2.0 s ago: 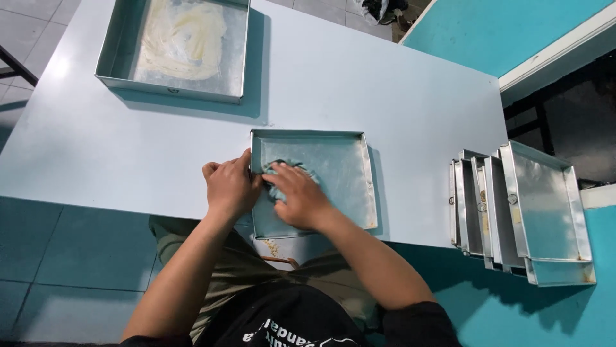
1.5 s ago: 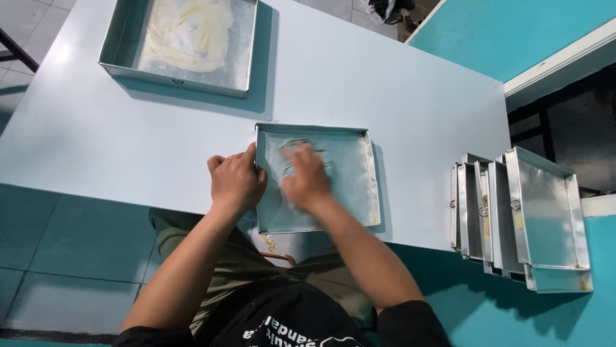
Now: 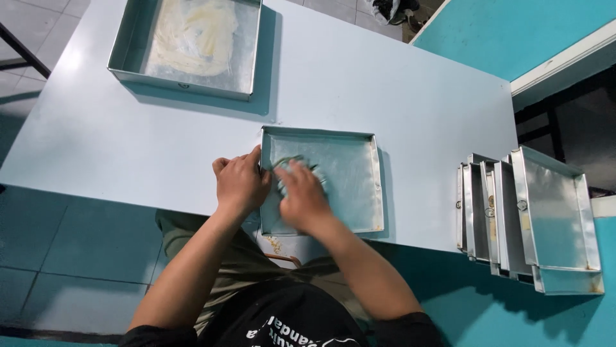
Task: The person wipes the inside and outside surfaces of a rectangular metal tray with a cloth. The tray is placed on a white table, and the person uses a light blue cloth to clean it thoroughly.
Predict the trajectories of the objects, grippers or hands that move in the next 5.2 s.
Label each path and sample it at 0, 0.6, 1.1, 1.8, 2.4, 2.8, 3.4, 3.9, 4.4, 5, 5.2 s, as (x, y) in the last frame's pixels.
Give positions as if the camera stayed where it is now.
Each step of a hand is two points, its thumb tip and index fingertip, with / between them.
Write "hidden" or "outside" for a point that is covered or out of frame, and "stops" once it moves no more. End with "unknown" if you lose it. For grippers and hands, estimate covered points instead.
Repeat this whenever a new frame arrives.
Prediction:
shallow rectangular metal tray: (321, 180) (322, 182) (350, 139) (310, 191) (318, 185) stops
light blue cloth: (302, 178) (387, 207) (407, 193) (402, 255) (400, 242) (362, 186) (360, 155) (349, 199) (359, 150) (356, 160) (360, 148)
left hand: (265, 171)/(263, 159) (267, 174)/(263, 153) (271, 138)/(275, 108) (238, 197)/(255, 177) (307, 241)/(317, 205) (308, 235)/(337, 204) (306, 234)/(335, 207) (307, 223)/(330, 202) (308, 220)/(329, 201) (309, 221)/(327, 200) (315, 217)/(329, 200)
right hand: (290, 198)/(276, 168) (396, 199)/(394, 167) (416, 190)/(424, 145) (406, 259)/(396, 218) (403, 242)/(401, 209) (341, 205)/(350, 179) (350, 150)/(355, 133) (331, 220)/(328, 198) (342, 156)/(344, 136) (342, 170)/(343, 158) (344, 155)/(345, 142)

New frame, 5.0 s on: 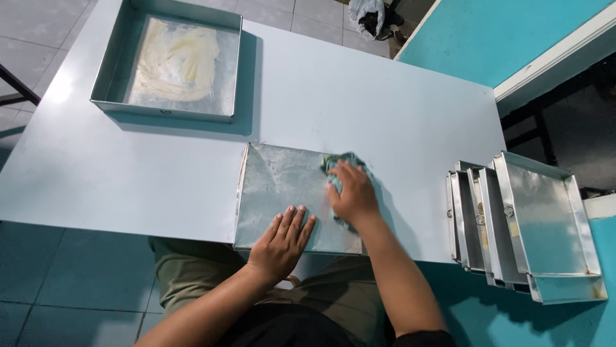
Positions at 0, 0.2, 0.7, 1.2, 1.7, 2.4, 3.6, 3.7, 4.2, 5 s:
light blue cloth: (342, 175) (345, 164) (333, 196) (326, 187) (328, 168) (313, 162) (323, 166) (341, 173) (285, 163) (322, 162)
right hand: (329, 187)/(329, 175) (329, 172)/(330, 158) (322, 214)/(328, 190) (309, 206)/(315, 183) (315, 174)/(320, 158) (301, 173)/(299, 156) (314, 181)/(312, 165) (334, 184)/(332, 168) (274, 181)/(271, 167) (315, 170)/(315, 156)

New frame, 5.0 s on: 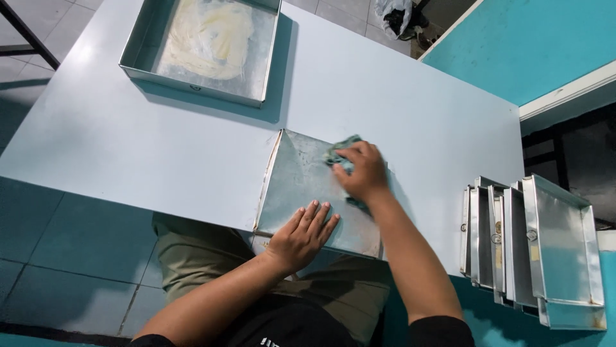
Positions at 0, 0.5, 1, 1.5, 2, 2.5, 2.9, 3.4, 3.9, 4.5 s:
light blue cloth: (345, 160) (283, 177) (272, 201) (306, 142) (376, 169) (318, 147) (337, 160) (334, 158) (339, 153) (352, 184)
left hand: (325, 231)/(336, 218) (325, 229)/(332, 221) (314, 237)/(321, 228) (327, 230)/(335, 219) (322, 228)/(337, 219) (324, 229)/(335, 219) (324, 227)/(334, 217) (326, 227)/(339, 218) (329, 227)/(336, 217) (324, 229)/(337, 218)
right hand: (337, 166)/(338, 153) (272, 195)/(273, 184) (265, 228)/(270, 222) (292, 152)/(296, 146) (365, 164)/(369, 161) (284, 155)/(292, 148) (324, 168)/(326, 162) (317, 166)/(318, 160) (327, 161)/(328, 154) (344, 192)/(345, 186)

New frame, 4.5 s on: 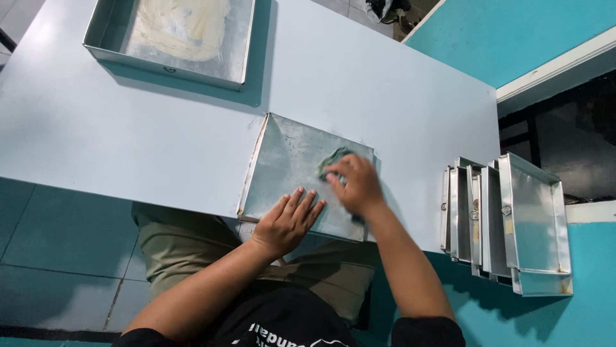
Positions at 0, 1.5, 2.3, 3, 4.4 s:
light blue cloth: (337, 167) (343, 192) (346, 173) (310, 184) (293, 191)
left hand: (310, 212)/(322, 201) (262, 159)/(248, 154) (263, 160)/(258, 144) stops
right hand: (329, 176)/(330, 169) (322, 208)/(329, 192) (333, 187)/(337, 172) (296, 206)/(293, 193) (264, 214)/(260, 203)

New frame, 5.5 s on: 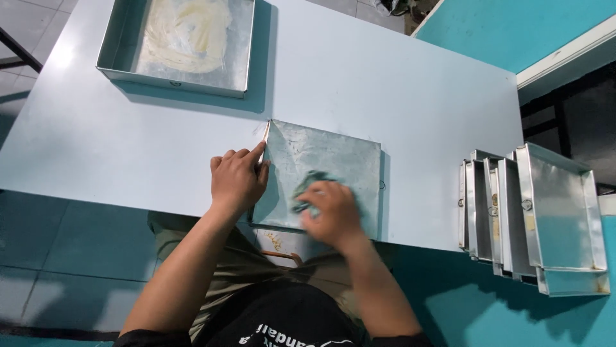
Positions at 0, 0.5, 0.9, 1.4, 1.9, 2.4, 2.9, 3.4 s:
light blue cloth: (318, 191) (301, 189) (344, 182) (297, 190) (350, 179) (317, 187) (302, 188) (360, 183)
right hand: (305, 214)/(299, 200) (285, 212)/(279, 199) (332, 200)/(333, 188) (270, 217)/(266, 202) (338, 195)/(339, 181) (311, 211)/(303, 196) (285, 211)/(278, 196) (349, 200)/(348, 185)

